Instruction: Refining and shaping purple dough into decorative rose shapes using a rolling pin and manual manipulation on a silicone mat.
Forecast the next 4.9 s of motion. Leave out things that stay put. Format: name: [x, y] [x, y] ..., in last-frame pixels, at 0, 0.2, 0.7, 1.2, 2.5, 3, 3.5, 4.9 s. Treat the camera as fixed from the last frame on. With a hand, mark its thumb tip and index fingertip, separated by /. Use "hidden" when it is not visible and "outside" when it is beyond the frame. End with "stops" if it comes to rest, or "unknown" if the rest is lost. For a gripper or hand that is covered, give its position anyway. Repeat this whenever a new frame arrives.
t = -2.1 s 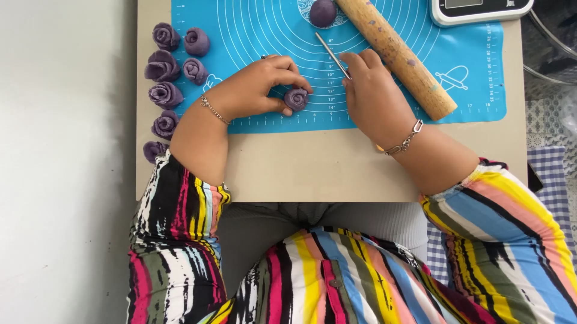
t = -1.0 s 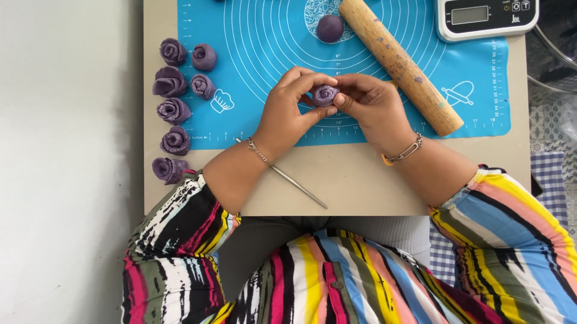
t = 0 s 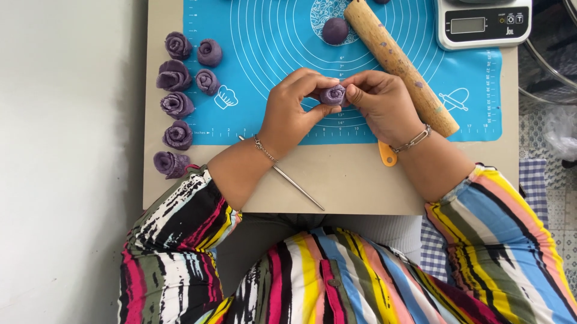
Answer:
purple dough rose: [333, 95] [335, 93] [339, 104] [329, 88] [339, 97] [339, 98] [335, 92] [334, 111]
left hand: [340, 105]/[336, 83] [340, 103]/[333, 78] [343, 112]/[338, 90] [334, 99]/[325, 78] [345, 112]/[343, 77] [344, 114]/[344, 77] [338, 104]/[341, 72] [338, 116]/[337, 97]
right hand: [340, 85]/[340, 81] [342, 86]/[342, 79] [340, 101]/[341, 93] [339, 89]/[340, 77] [345, 100]/[358, 110] [346, 103]/[356, 118] [345, 98]/[351, 115] [341, 123]/[344, 124]

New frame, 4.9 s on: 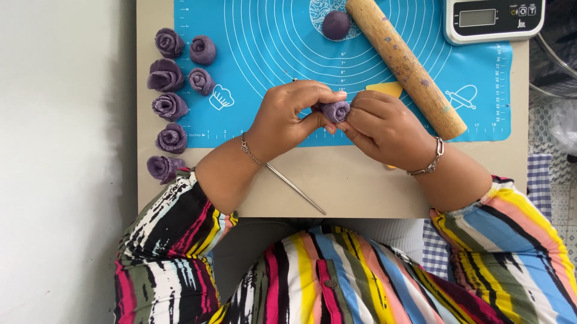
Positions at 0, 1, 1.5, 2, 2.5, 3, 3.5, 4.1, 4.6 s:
purple dough rose: [335, 111] [330, 89] [338, 98] [341, 108] [339, 106] [341, 121] [339, 115] [338, 105] [342, 104]
left hand: [340, 117]/[339, 97] [335, 102]/[334, 68] [336, 103]/[339, 79] [337, 110]/[339, 93] [336, 110]/[343, 87] [338, 120]/[341, 110] [336, 116]/[342, 101] [333, 110]/[342, 89] [339, 111]/[348, 86]
right hand: [343, 123]/[346, 124] [339, 112]/[346, 110] [345, 104]/[351, 102] [349, 107]/[353, 115] [345, 112]/[352, 110] [344, 116]/[348, 116] [345, 108]/[349, 113] [350, 105]/[353, 109] [349, 104]/[360, 110]

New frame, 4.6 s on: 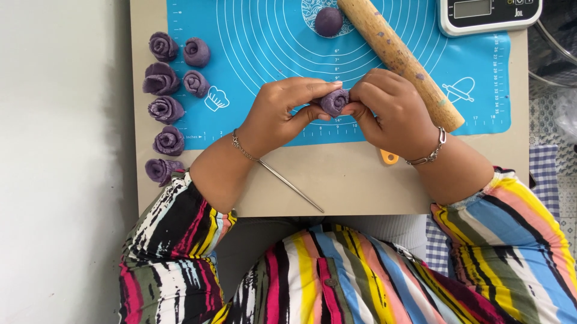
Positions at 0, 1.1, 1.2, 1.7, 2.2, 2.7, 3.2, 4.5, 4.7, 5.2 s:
purple dough rose: [334, 103] [332, 112] [330, 107] [334, 123] [331, 106] [335, 112] [336, 99] [332, 94] stops
left hand: [332, 110]/[339, 84] [333, 116]/[335, 95] [331, 112]/[332, 90] [332, 124]/[335, 108] [332, 112]/[337, 91] [333, 115]/[335, 98] [329, 107]/[341, 78] [324, 98]/[330, 77] [327, 99]/[329, 72] [328, 102]/[332, 76]
right hand: [341, 102]/[354, 107] [341, 112]/[342, 112] [343, 107]/[343, 111] [338, 116]/[348, 111] [343, 105]/[347, 107] [334, 116]/[348, 108] [336, 97]/[348, 93] [335, 98]/[336, 79] stops

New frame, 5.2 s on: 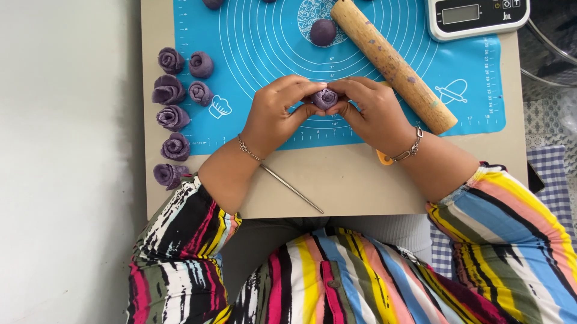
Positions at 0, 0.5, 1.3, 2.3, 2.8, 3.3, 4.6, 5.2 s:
left hand: [323, 106]/[325, 81] [324, 103]/[323, 78] [327, 105]/[327, 79] [325, 106]/[327, 76] [327, 106]/[327, 76] [321, 106]/[325, 82] [321, 109]/[325, 93] [323, 108]/[324, 92]

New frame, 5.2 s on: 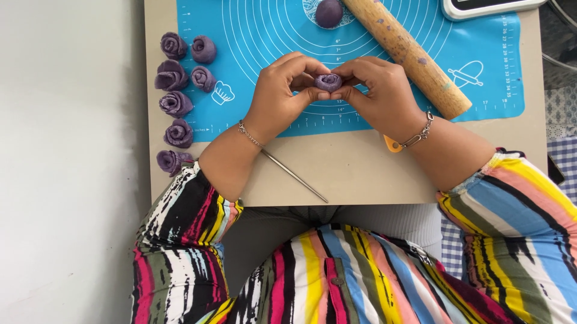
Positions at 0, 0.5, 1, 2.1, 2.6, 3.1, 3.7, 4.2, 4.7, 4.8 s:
left hand: [328, 92]/[329, 74] [325, 89]/[328, 70] [325, 92]/[327, 76] [334, 92]/[330, 67] [331, 91]/[329, 72] [331, 92]/[331, 65] [328, 87]/[326, 62] stops

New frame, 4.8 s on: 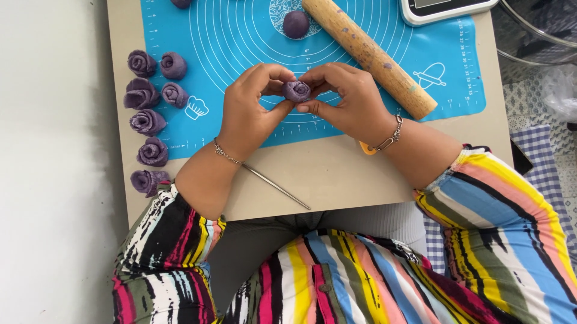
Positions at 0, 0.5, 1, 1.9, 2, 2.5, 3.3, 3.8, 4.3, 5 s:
purple dough rose: [296, 91] [296, 91] [297, 85] [298, 82] [298, 85] [298, 87] [294, 98] [293, 98] [292, 103] [293, 94]
left hand: [296, 97]/[293, 77] [298, 94]/[296, 81] [299, 96]/[294, 66] [297, 93]/[298, 67] [297, 94]/[297, 70] [297, 95]/[290, 67] [285, 96]/[269, 114] [282, 93]/[267, 114] [282, 93]/[266, 109] [281, 84]/[269, 111]
right hand: [300, 104]/[302, 81] [302, 99]/[304, 81] [301, 96]/[304, 82] [301, 95]/[303, 72] [299, 97]/[301, 72] [296, 105]/[297, 78] [295, 114]/[292, 87] [295, 114]/[291, 86] [293, 117]/[288, 93] [297, 110]/[293, 82]

